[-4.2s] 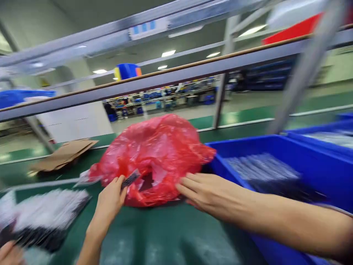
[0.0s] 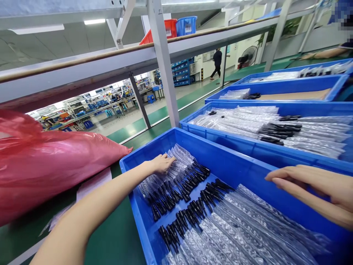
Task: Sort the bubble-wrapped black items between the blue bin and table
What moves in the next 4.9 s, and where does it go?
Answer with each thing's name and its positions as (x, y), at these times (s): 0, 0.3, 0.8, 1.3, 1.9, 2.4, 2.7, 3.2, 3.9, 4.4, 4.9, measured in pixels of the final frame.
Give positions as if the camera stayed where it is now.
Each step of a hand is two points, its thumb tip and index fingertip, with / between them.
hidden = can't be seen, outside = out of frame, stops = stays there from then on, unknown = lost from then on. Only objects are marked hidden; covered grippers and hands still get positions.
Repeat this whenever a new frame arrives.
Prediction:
left hand: (166, 169)/(174, 163) (171, 166)/(177, 164) (182, 159)/(188, 155) outside outside outside outside outside/(242, 238) (283, 242)/(264, 209) unknown

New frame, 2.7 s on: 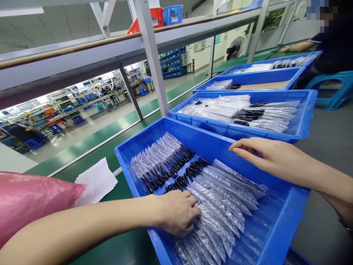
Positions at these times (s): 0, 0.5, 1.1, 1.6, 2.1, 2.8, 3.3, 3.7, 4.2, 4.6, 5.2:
left hand: (194, 228)/(196, 215) (212, 211)/(214, 194) (239, 192)/(231, 174) unknown

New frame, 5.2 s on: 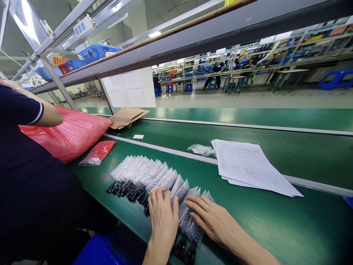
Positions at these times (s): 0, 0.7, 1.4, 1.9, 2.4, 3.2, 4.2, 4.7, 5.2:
bundle of bubble-wrapped black items: (193, 227) (203, 229) (233, 251) (229, 246) (225, 240) hidden outside hidden hidden
bundle of bubble-wrapped black items: (172, 195) (180, 210) (238, 228) (245, 227) (244, 222) hidden hidden hidden hidden
left hand: (172, 196)/(171, 194) (182, 194)/(178, 194) (201, 224)/(206, 228) (209, 229)/(226, 208) (200, 227)/(215, 212) unknown
right hand: (192, 212)/(184, 203) (219, 213)/(216, 211) (210, 227)/(218, 185) (222, 205)/(218, 186) (222, 205)/(219, 187) unknown

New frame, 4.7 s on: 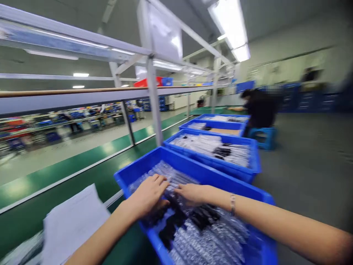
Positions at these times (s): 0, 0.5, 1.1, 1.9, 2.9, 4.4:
right hand: (182, 205)/(178, 197) outside unknown

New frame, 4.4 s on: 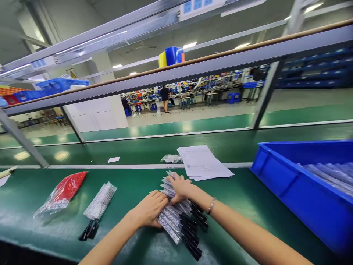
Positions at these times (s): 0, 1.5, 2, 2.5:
bundle of bubble-wrapped black items: (182, 199) outside outside hidden
small stack of bubble-wrapped black items: (175, 227) hidden hidden (209, 225)
right hand: (170, 193)/(168, 178) outside (350, 224)/outside (269, 179)/(262, 171)

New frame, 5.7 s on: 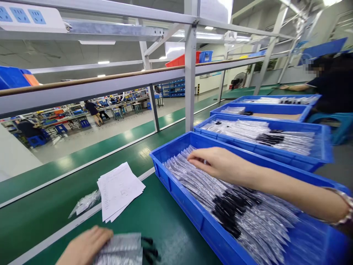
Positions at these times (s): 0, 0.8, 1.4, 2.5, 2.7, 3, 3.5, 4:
small stack of bubble-wrapped black items: hidden (204, 141) (188, 155) (222, 130) (222, 130) (223, 129) (224, 128) (227, 126)
right hand: (190, 164)/(188, 167) (221, 142)/(217, 144) (199, 158)/(191, 152) (222, 135)/(219, 125) (222, 135)/(220, 125) (223, 134)/(221, 125) (224, 133)/(223, 124) (228, 130)/(227, 123)

